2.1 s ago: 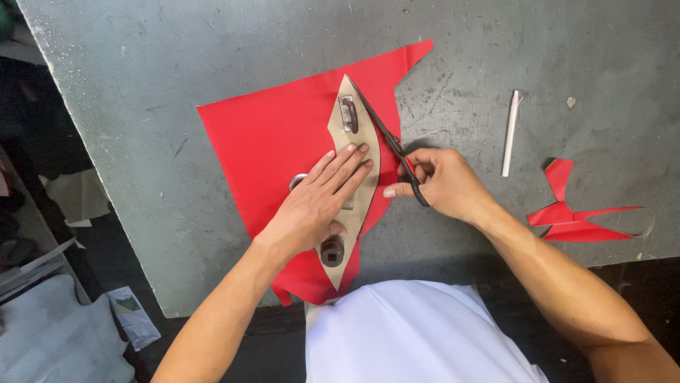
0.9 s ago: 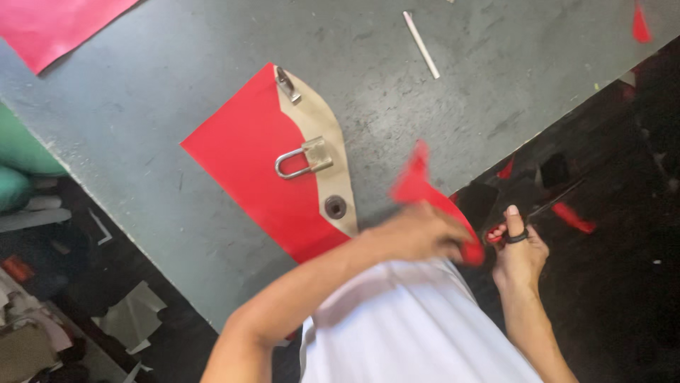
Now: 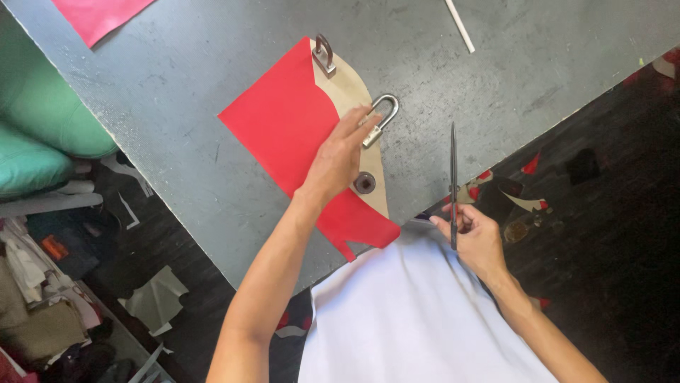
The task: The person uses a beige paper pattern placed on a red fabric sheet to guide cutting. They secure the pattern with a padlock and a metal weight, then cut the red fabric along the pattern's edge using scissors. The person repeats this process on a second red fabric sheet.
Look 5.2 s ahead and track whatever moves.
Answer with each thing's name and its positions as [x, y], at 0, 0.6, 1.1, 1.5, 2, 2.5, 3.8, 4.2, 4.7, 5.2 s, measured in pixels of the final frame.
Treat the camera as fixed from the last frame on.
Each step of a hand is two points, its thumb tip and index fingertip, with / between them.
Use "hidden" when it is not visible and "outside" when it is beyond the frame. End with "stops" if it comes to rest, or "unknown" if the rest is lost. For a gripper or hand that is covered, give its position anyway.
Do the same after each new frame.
black scissors: [454, 197] [430, 214] [426, 223] [426, 242] [366, 229] [352, 226] [348, 208] [352, 204] [354, 194] [360, 182]
red fabric sheet: [285, 128] [285, 128] [285, 128] [285, 128] [284, 111] [273, 112] [270, 110] [269, 107] [268, 109] [273, 113]
silver padlock: [375, 123] [362, 109] [364, 102] [373, 84] [354, 93] stops
round metal weight: [364, 183] [359, 163] [357, 155] stops
left hand: [357, 144]/[375, 117] [370, 178]/[375, 152] [365, 130]/[357, 82] [364, 112]/[362, 62] [320, 171]/[348, 146] [326, 172]/[349, 145] [322, 182]/[332, 126] [328, 184]/[318, 128] [328, 189]/[326, 136] [328, 192]/[340, 153]
right hand: [435, 222]/[442, 214] [437, 250]/[444, 236] [430, 262]/[438, 250] [444, 278]/[445, 273] [360, 267]/[361, 259] [339, 261]/[342, 259] [335, 244]/[338, 242] [340, 241]/[342, 236] [344, 232]/[346, 228] [351, 218]/[356, 218]

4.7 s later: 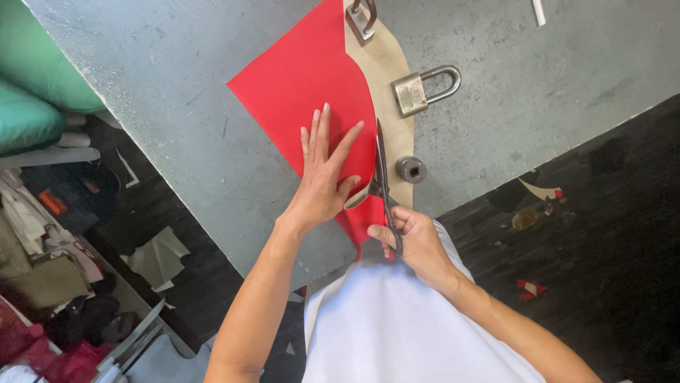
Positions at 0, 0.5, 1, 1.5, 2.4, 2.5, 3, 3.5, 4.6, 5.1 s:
black scissors: [384, 189] [392, 179] [399, 168] [406, 155] [416, 136] [414, 133] [413, 131] [393, 136] [370, 128] [373, 124]
red fabric sheet: [308, 96] [313, 102] [313, 103] [318, 101] [321, 119] [318, 118] [314, 126] [308, 108] [303, 85] [315, 116]
dark rusty padlock: [361, 20] [361, 20] [361, 20] [361, 20] [361, 20] [361, 20] [361, 20] [361, 20] [361, 20] [387, 8]
left hand: [354, 181]/[360, 125] [354, 184]/[374, 145] [359, 184]/[377, 142] [362, 188]/[379, 147] [361, 198]/[371, 151] [360, 200]/[370, 154] [371, 199]/[366, 157] [327, 153]/[320, 136] [321, 134]/[312, 124] [371, 31]/[367, 14]
right hand: [371, 231]/[371, 225] [381, 218]/[384, 217] [392, 207]/[394, 210] [402, 192]/[405, 198] [425, 176]/[427, 175] [424, 173]/[427, 172] [425, 171]/[429, 164] [396, 171]/[401, 180] [353, 165]/[361, 167] [353, 153]/[358, 154]

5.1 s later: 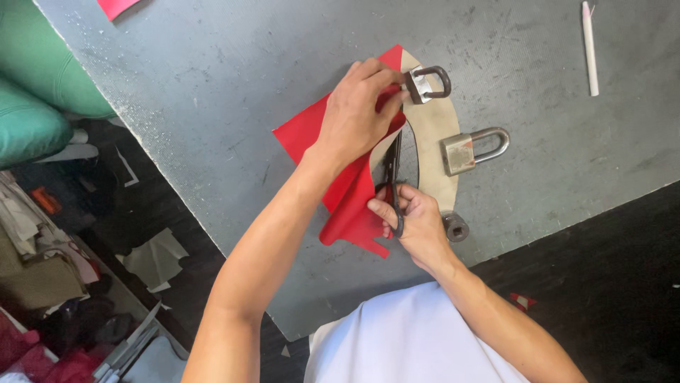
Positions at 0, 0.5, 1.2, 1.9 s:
black scissors: [393, 176] [393, 169] [401, 136] [399, 157]
red fabric sheet: [340, 170] [353, 167] [353, 167] [353, 148]
dark rusty padlock: [425, 85] [452, 63] stops
left hand: [402, 94]/[400, 79] [373, 83]/[378, 70] [371, 87]/[377, 70] [358, 89]/[361, 72]
right hand: [371, 203]/[375, 203] [371, 200]/[377, 200] [376, 170]/[380, 171] [382, 207]/[391, 201]

